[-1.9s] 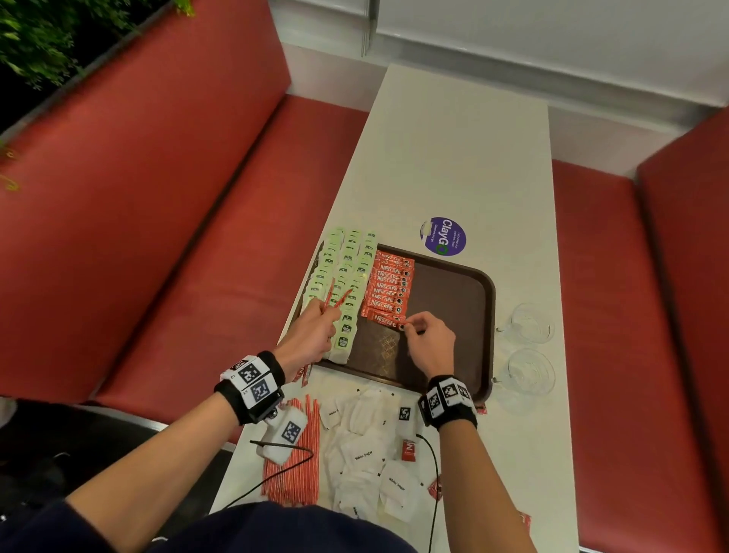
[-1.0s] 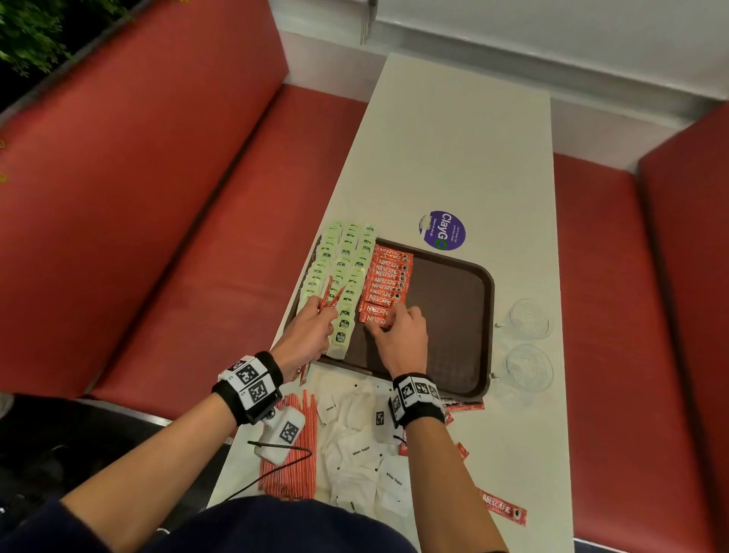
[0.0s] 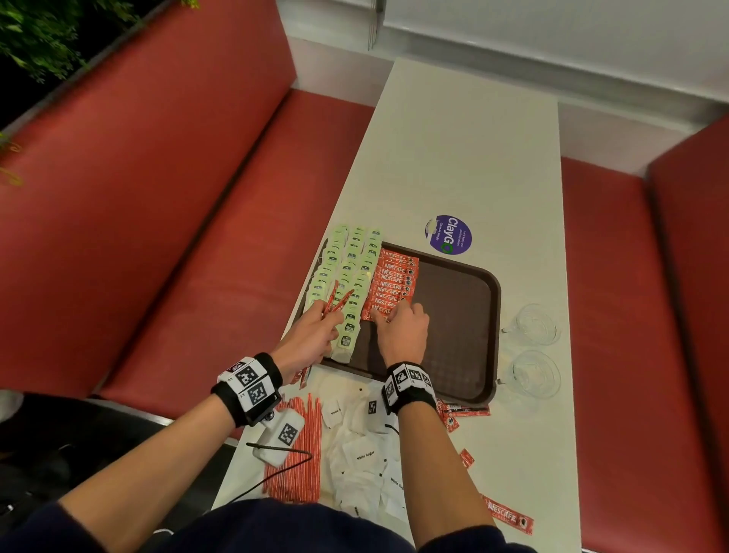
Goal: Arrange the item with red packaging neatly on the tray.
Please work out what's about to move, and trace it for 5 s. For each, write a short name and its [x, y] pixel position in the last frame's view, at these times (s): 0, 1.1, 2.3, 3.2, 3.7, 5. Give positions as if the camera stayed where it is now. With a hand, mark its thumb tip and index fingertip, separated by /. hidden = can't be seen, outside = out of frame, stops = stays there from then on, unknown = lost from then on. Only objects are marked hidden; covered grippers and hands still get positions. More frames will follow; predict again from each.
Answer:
red Nescafe sachet: [343, 302] [374, 335] [381, 323] [380, 328] [380, 328] hidden
red Nescafe sachet: [331, 296] [347, 314] [348, 316] [365, 342] [393, 335] [372, 339]
red Nescafe sachet: [292, 380] [292, 380] [292, 380] [292, 380] [292, 380] [313, 376]
left hand: [340, 312]/[339, 321] [361, 313]/[354, 338] [337, 319]/[344, 334] [363, 340]/[360, 345] [324, 310]/[329, 333] [335, 295]/[343, 321]
right hand: [374, 309]/[393, 317] [398, 338]/[397, 335] [403, 323]/[403, 325] [392, 345]/[392, 342] [415, 341]/[414, 343] [363, 334]/[370, 338]

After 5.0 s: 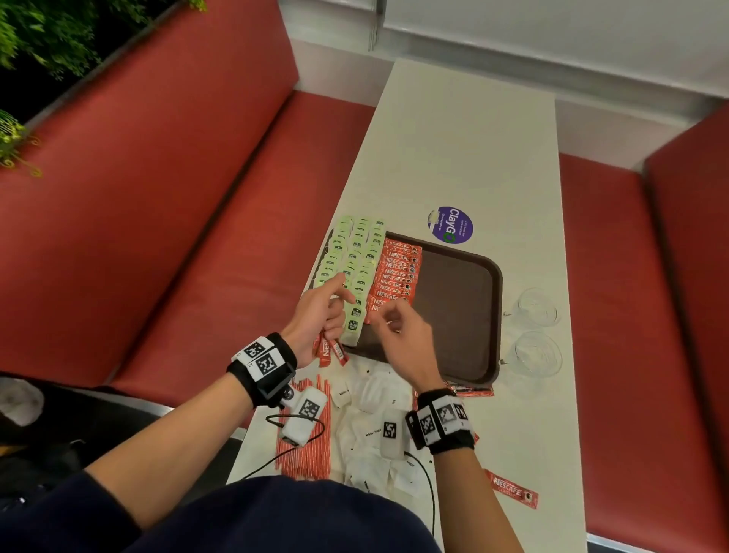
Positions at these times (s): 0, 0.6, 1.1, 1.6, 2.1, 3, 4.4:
red Nescafe sachet: [337, 350] [359, 322] [397, 323] [367, 303] [385, 323] [386, 325] hidden
red Nescafe sachet: [323, 351] [317, 329] [327, 327] [338, 325] [349, 322] hidden [393, 322]
left hand: [344, 275]/[351, 300] [315, 259]/[319, 277] [385, 334]/[376, 336] [387, 330]/[383, 314] [377, 329]/[373, 327] [378, 340]/[381, 332] [395, 304]/[394, 314]
right hand: [371, 313]/[377, 317] [381, 326]/[376, 331] [417, 304]/[414, 313] [386, 333]/[389, 334] [394, 342]/[394, 341] [404, 330]/[405, 332] [410, 316]/[410, 322]

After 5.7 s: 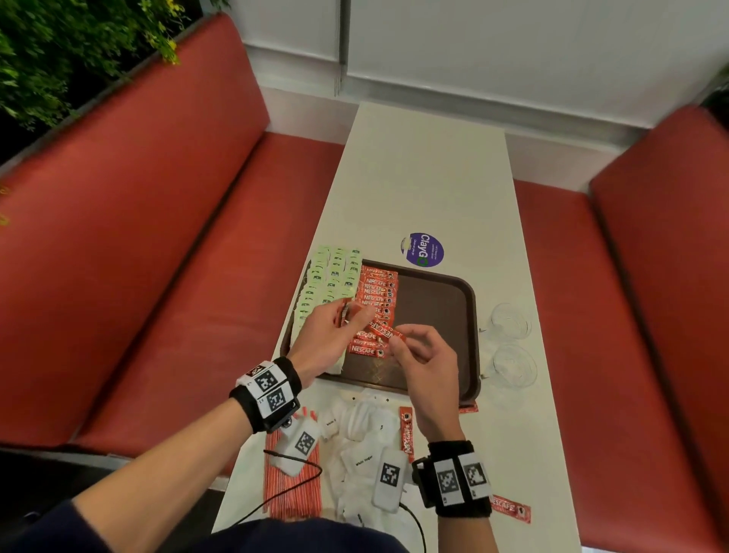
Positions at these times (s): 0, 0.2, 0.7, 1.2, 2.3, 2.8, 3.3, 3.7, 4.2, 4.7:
red Nescafe sachet: [385, 331] [402, 331] [381, 323] [388, 350] [365, 356] [367, 357] hidden hidden hidden hidden
red Nescafe sachet: [346, 314] [353, 327] [353, 321] hidden [345, 360] [370, 345] [373, 355] [371, 363] [370, 356] [367, 364]
left hand: [370, 306]/[370, 316] [383, 334]/[376, 340] [388, 335]/[381, 334] [339, 325]/[349, 335] [356, 331]/[353, 337] [348, 337]/[366, 344] [354, 347]/[359, 334] [373, 392]/[373, 371] [378, 386]/[370, 366] [400, 405]/[400, 395]
right hand: [395, 339]/[400, 331] [414, 329]/[421, 321] [396, 328]/[401, 324] [403, 357]/[405, 353] [388, 341]/[390, 345] [395, 340]/[397, 334] [396, 358]/[395, 356] [389, 362]/[388, 365] [383, 359]/[389, 359] [448, 392]/[447, 392]

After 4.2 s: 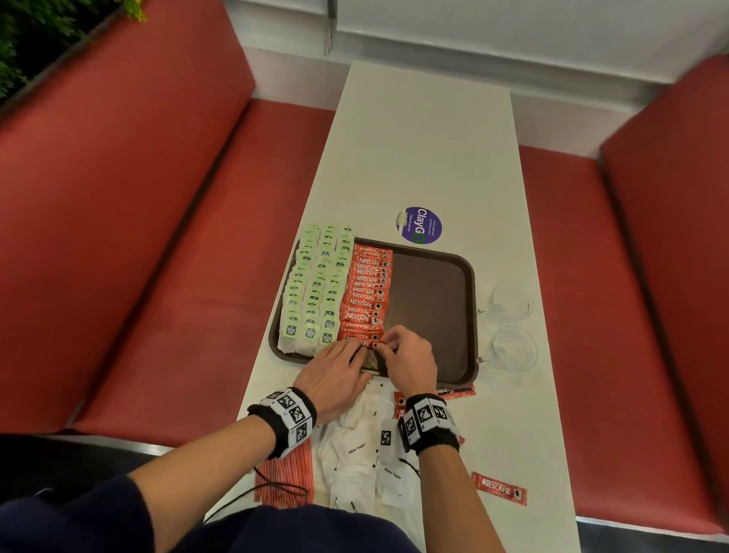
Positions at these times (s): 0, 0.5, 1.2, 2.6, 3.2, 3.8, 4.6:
red Nescafe sachet: [400, 405] [400, 405] [414, 443] [363, 337] [345, 357] [357, 334] [307, 324]
red Nescafe sachet: [457, 392] [454, 401] [452, 412] [385, 380] [385, 362] [376, 365] [352, 359]
red Nescafe sachet: hidden [427, 396] [433, 400] [371, 325] hidden hidden hidden
left hand: [370, 372]/[363, 350] [393, 391]/[393, 381] [412, 421]/[414, 421] [375, 335]/[380, 340] [354, 321]/[363, 343] [365, 339]/[365, 342] [303, 321]/[315, 337]
right hand: [376, 343]/[383, 343] [444, 377]/[442, 377] [448, 406]/[452, 398] [397, 387]/[403, 379] [415, 369]/[411, 365] [398, 368]/[407, 360] [368, 354]/[374, 346]

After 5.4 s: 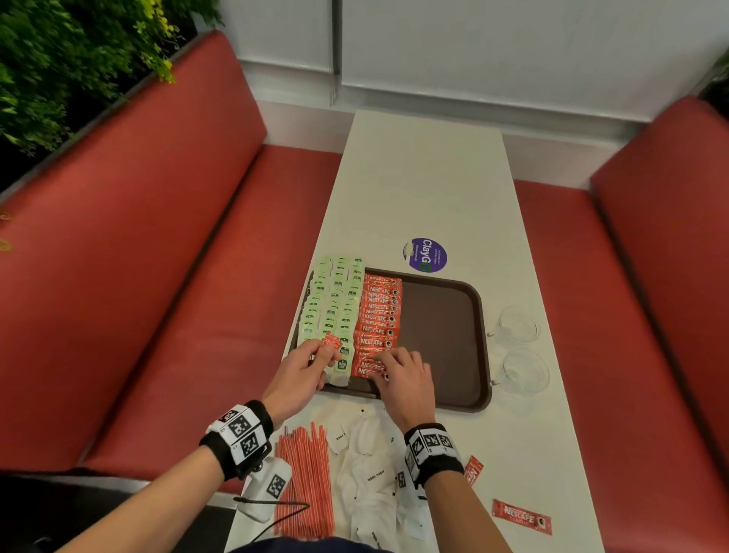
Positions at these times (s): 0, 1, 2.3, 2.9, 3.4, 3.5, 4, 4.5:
red Nescafe sachet: [329, 343] [372, 408] [344, 429] [340, 390] [319, 367] [333, 371] hidden hidden
red Nescafe sachet: [472, 470] [472, 470] [438, 439] [377, 408] [371, 384] [369, 382] [376, 380] [379, 377]
red Nescafe sachet: [522, 517] hidden [465, 461] hidden hidden hidden hidden hidden
left hand: [329, 343]/[338, 358] [375, 407]/[390, 382] [372, 428]/[368, 433] [365, 390]/[364, 391] [340, 370]/[334, 377] [353, 375]/[344, 382] [367, 402]/[374, 377] [389, 378]/[388, 356]
right hand: [373, 372]/[377, 361] [493, 457]/[485, 440] [437, 444]/[442, 449] [396, 416]/[400, 411] [388, 388]/[385, 385] [386, 388]/[386, 385] [386, 380]/[390, 375] [399, 376]/[398, 366]

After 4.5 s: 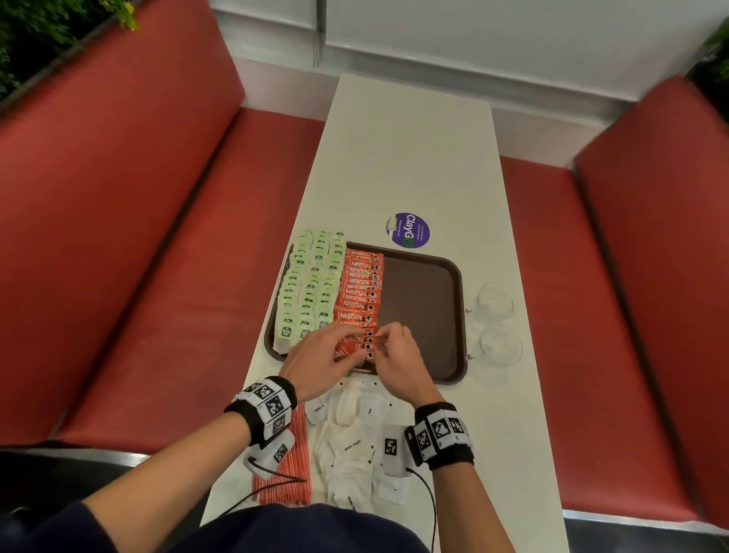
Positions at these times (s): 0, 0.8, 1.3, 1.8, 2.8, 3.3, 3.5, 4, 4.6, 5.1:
red Nescafe sachet: hidden [319, 328] [312, 337] [311, 353] [366, 325] [350, 339] [356, 347] [350, 355] [352, 353] [351, 349]
red Nescafe sachet: hidden [359, 343] [356, 352] [350, 351] [350, 360] [350, 360] [350, 360] hidden hidden hidden
left hand: [367, 352]/[367, 331] [345, 326]/[343, 328] [339, 345]/[322, 337] [312, 350]/[323, 348] [356, 332]/[360, 333] [338, 330]/[336, 335] [332, 338]/[332, 340] [340, 359]/[343, 352] [338, 358]/[347, 343] [329, 349]/[348, 324]
right hand: [378, 351]/[377, 341] [376, 354]/[377, 350] [374, 357]/[376, 356] [366, 353]/[369, 351] [376, 319]/[374, 317] [365, 348]/[368, 341] [370, 353]/[368, 348] [363, 357]/[356, 354] [362, 357]/[360, 345] [363, 357]/[365, 326]

